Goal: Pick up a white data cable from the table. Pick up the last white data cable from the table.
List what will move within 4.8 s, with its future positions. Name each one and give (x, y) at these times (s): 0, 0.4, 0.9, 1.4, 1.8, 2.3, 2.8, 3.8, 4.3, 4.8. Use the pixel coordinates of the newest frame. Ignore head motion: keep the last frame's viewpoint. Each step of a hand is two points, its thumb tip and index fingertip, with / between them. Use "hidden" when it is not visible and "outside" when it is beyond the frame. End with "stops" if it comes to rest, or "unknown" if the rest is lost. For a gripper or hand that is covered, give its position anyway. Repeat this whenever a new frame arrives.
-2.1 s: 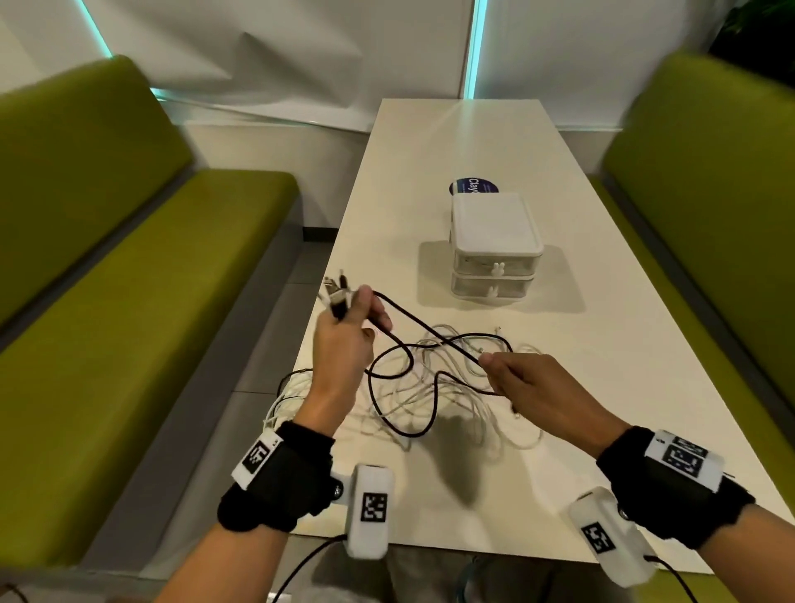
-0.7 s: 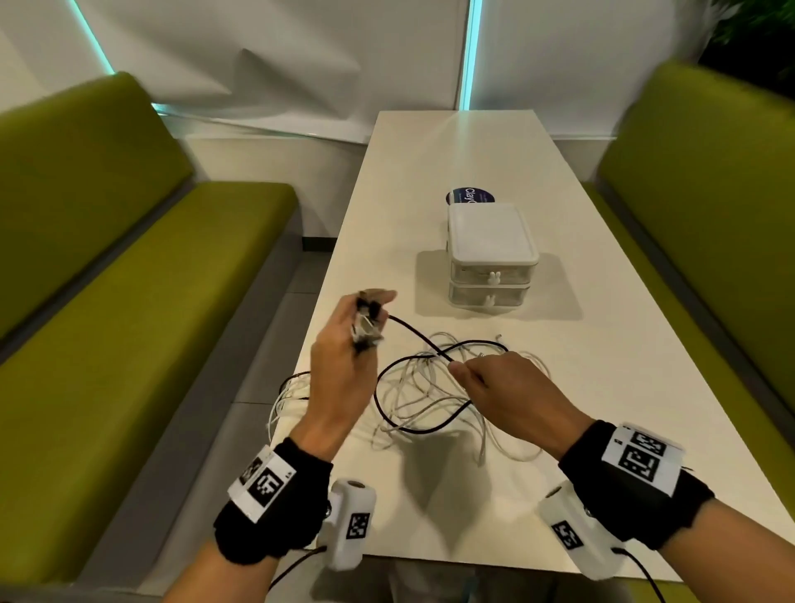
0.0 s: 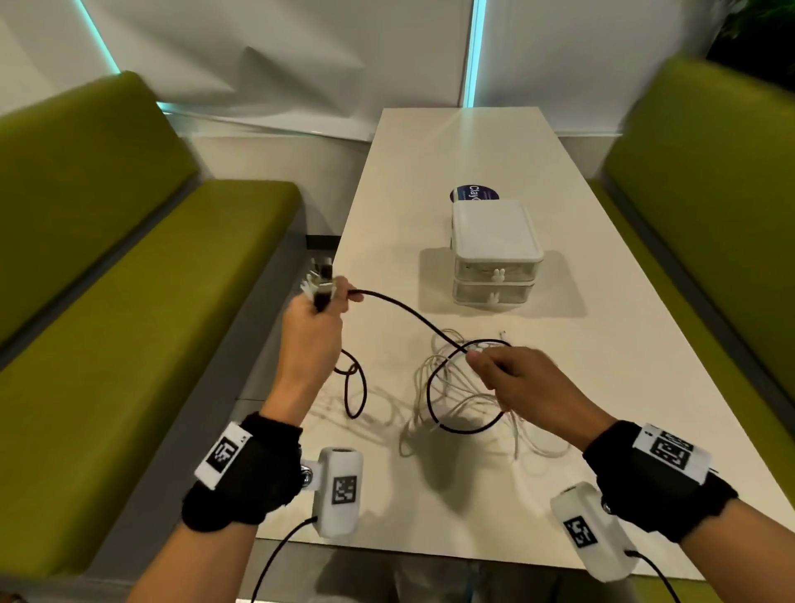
bundle of black and white data cables: (319, 286) (437, 362) (307, 289) (431, 372) (327, 304) (403, 353) (259, 300) (222, 300) (366, 319) (417, 313)
black data cable: (429, 326) (444, 399) (396, 327) (384, 311) (398, 334) (410, 384) (359, 345) (249, 348) hidden hidden
white data cable: (445, 383) (445, 383) (445, 383) (445, 383) (445, 383) (445, 383) (445, 383) (445, 383) (439, 371) (450, 334)
left hand: (340, 273)/(361, 295) (426, 364)/(454, 351) (328, 273)/(349, 300) (410, 375)/(434, 361) (335, 304)/(353, 310) (388, 360)/(407, 358) (270, 305)/(284, 303) (212, 315)/(230, 291) (357, 328)/(382, 327) (413, 327)/(441, 327)
right hand: (465, 350)/(502, 383) (452, 357)/(465, 381) (453, 369)/(482, 402) (436, 370)/(455, 403) (443, 367)/(479, 394) (436, 366)/(464, 395) (429, 360)/(451, 387) (430, 356)/(428, 362) (485, 359)/(489, 347) (473, 319)/(479, 321)

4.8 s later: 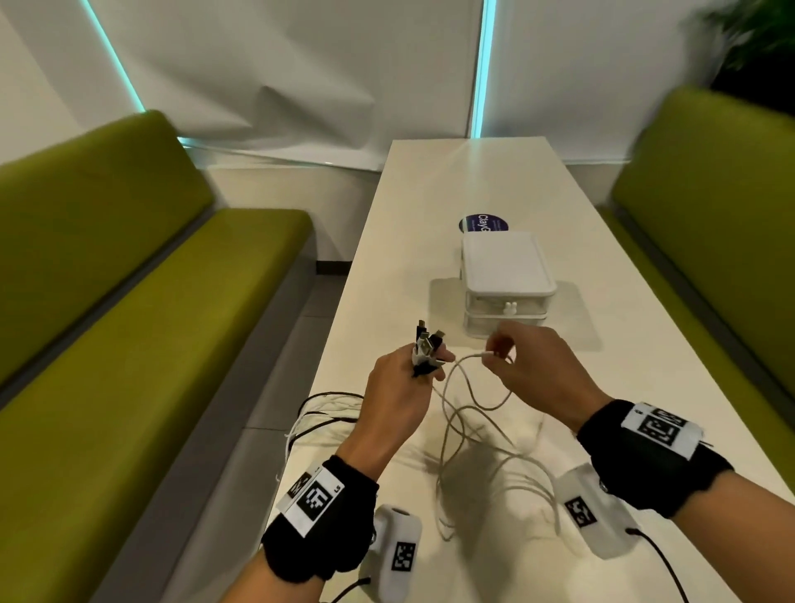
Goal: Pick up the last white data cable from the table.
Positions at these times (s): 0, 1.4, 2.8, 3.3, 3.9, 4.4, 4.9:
bundle of black and white data cables: (426, 352) (382, 342) (427, 381) (399, 375) (405, 375) (348, 343) (305, 334)
white data cable: (462, 398) (423, 423) (456, 433) (434, 394) (437, 392) (413, 369) (392, 363)
left hand: (422, 366)/(451, 366) (412, 334)/(427, 322) (427, 393)/(451, 356) (386, 389)/(405, 387) (381, 387)/(422, 337) (343, 357)/(366, 365) (303, 344)/(316, 344)
right hand: (484, 357)/(490, 359) (415, 432)/(420, 429) (440, 385)/(453, 400) (444, 401)/(456, 425) (446, 406)/(467, 427) (450, 387)/(472, 421) (467, 397)/(483, 429)

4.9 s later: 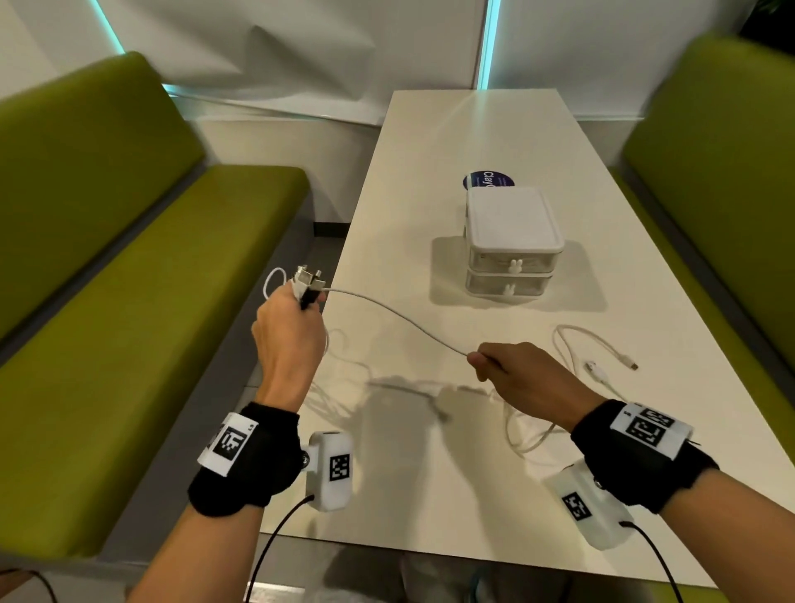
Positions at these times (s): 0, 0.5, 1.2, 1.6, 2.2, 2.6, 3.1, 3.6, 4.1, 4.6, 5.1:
bundle of black and white data cables: (307, 287) (444, 369) (346, 299) (306, 292) (420, 358) (428, 361) (362, 323) (354, 326) (272, 321) (252, 332) (196, 322)
white data cable: (397, 315) (426, 311) (413, 329) (387, 331) (399, 299) (394, 312) (409, 312) (400, 315) (326, 329) (301, 340) (255, 370)
white data cable: (540, 423) (540, 423) (540, 423) (485, 407) (483, 415) (463, 429) (479, 398) (442, 375) (418, 387) (410, 397) (399, 370)
left hand: (305, 297)/(318, 298) (408, 375)/(468, 301) (335, 315)/(361, 299) (301, 303)/(306, 312) (424, 366)/(422, 376) (437, 372)/(449, 380) (367, 324)/(378, 348) (358, 330)/(377, 329) (267, 333)/(286, 328) (233, 347)/(234, 351) (185, 343)/(184, 349)
right hand: (471, 352)/(486, 383) (456, 370)/(445, 376) (464, 359)/(463, 377) (480, 352)/(453, 361) (471, 340)/(448, 348) (468, 325)/(449, 339) (509, 364)/(499, 332) (434, 351)/(434, 360) (430, 369)/(426, 376) (432, 396)/(441, 389) (450, 385)/(464, 387)

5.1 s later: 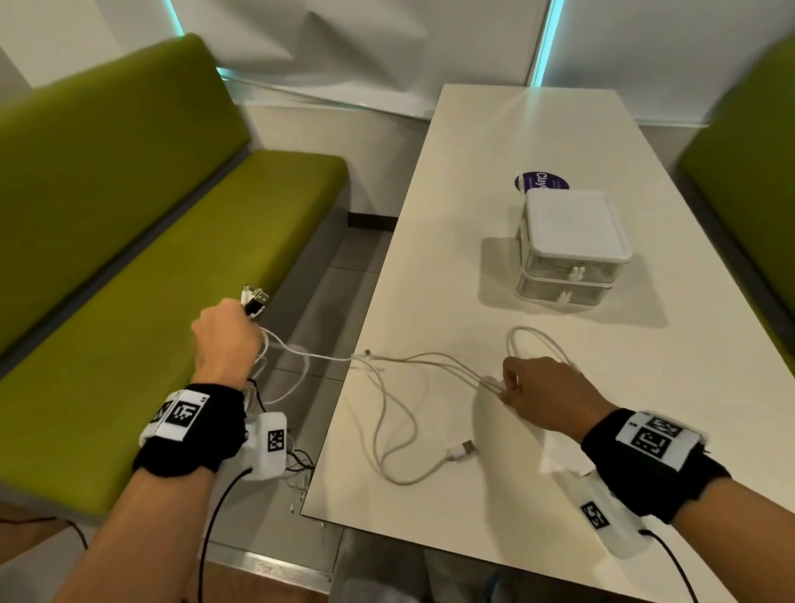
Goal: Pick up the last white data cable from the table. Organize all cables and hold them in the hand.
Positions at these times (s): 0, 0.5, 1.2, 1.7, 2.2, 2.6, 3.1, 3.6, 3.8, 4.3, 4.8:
bundle of black and white data cables: (253, 303) (310, 312) (288, 307) (231, 304) (338, 332) (264, 296) (340, 330) (361, 342) (336, 335) (311, 304) (182, 291)
white data cable: (304, 356) (344, 359) (331, 349) (290, 358) (342, 371) (300, 335) hidden hidden hidden hidden hidden
white data cable: (447, 369) (443, 351) (430, 380) (433, 360) (406, 347) (417, 351) (417, 345) (412, 325) (395, 323) (354, 278) (270, 284)
left hand: (242, 323)/(240, 329) (299, 329)/(300, 331) (282, 321)/(273, 328) (225, 323)/(218, 332) (340, 343)/(323, 347) (248, 316)/(247, 322) (345, 335)/(359, 350) (370, 335)/(385, 367) (354, 322)/(361, 366) (339, 302)/(326, 341) (212, 263)/(258, 281)
right hand: (500, 390)/(515, 392) (485, 382)/(484, 355) (422, 383)/(427, 375) (478, 369)/(483, 382) (432, 360)/(449, 386) (472, 364)/(483, 382) (460, 353)/(481, 387) (441, 346)/(446, 382) (429, 338)/(434, 374) (358, 319)/(343, 257) (272, 292)/(294, 312)

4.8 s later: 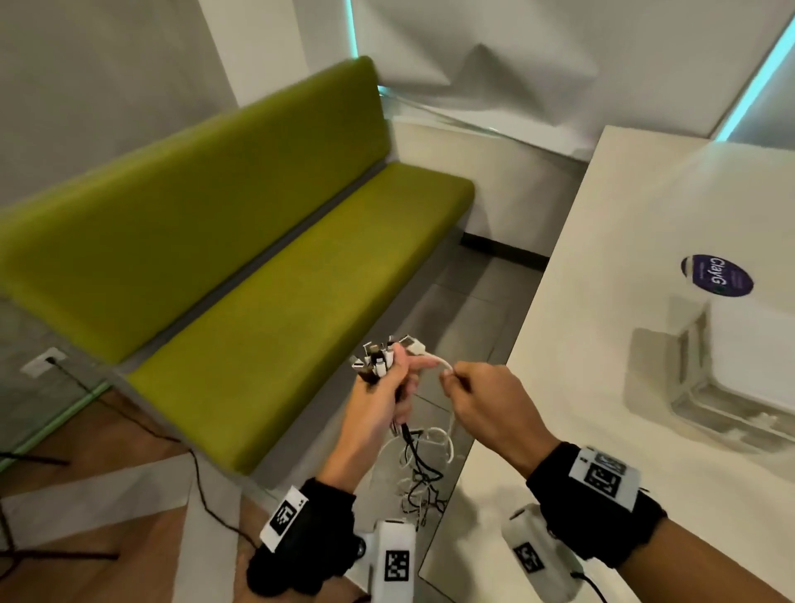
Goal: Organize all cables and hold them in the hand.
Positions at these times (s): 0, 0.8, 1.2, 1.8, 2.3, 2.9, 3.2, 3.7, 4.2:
bundle of black and white data cables: (378, 364) (380, 370) (395, 364) (385, 361) (394, 343) (411, 350) (433, 325) (458, 303) (484, 249)
white data cable: (441, 364) (420, 400) hidden hidden hidden hidden hidden hidden hidden
left hand: (409, 348)/(436, 366) (406, 349)/(433, 363) (434, 351)/(434, 334) (437, 362)/(437, 335) (439, 353)/(429, 353) (444, 330)/(448, 334) (395, 358)/(398, 298) (450, 397)/(412, 430) (415, 476)/(398, 458)
right hand: (442, 373)/(460, 400) (389, 433)/(380, 424) (375, 422)/(364, 440) (360, 424)/(375, 465) (385, 395)/(392, 415) (384, 369)/(383, 362) (386, 338)/(398, 358) (381, 320)/(438, 341) (382, 273)/(439, 289)

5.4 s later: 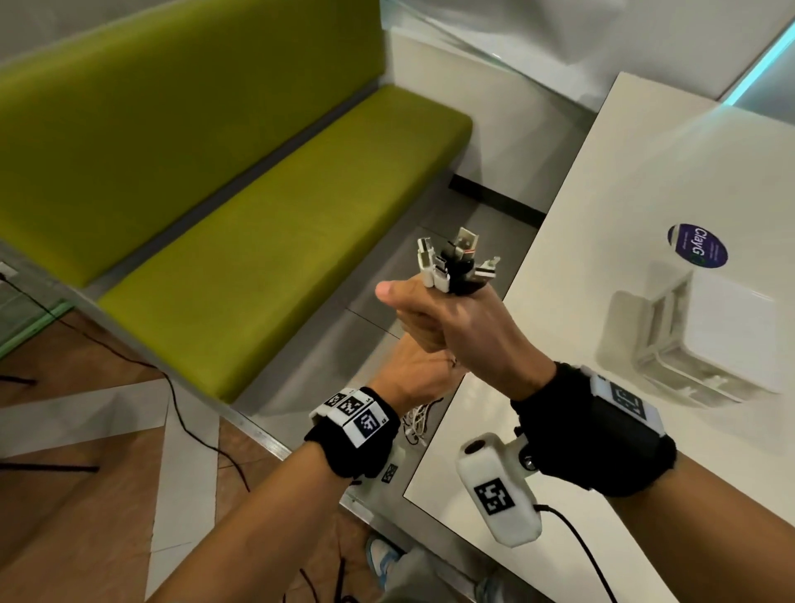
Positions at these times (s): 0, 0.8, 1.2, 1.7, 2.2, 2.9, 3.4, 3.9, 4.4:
bundle of black and white data cables: (455, 270) (425, 226) (445, 233) (443, 239) (451, 218) (534, 111) (428, 234) (472, 225) (505, 192)
left hand: (481, 346)/(479, 333) (386, 449)/(393, 388) (374, 461)/(365, 415) (360, 436)/(355, 451) (367, 410)/(361, 430) (314, 430)/(316, 433) (357, 348)/(365, 353) (498, 328)/(488, 287) (417, 342)/(406, 371)
right hand: (379, 291)/(438, 322) (367, 243)/(442, 266) (398, 238)/(463, 265) (412, 233)/(450, 270) (418, 208)/(466, 246) (426, 136)/(483, 186) (376, 238)/(430, 268) (393, 241)/(458, 265) (406, 212)/(493, 247)

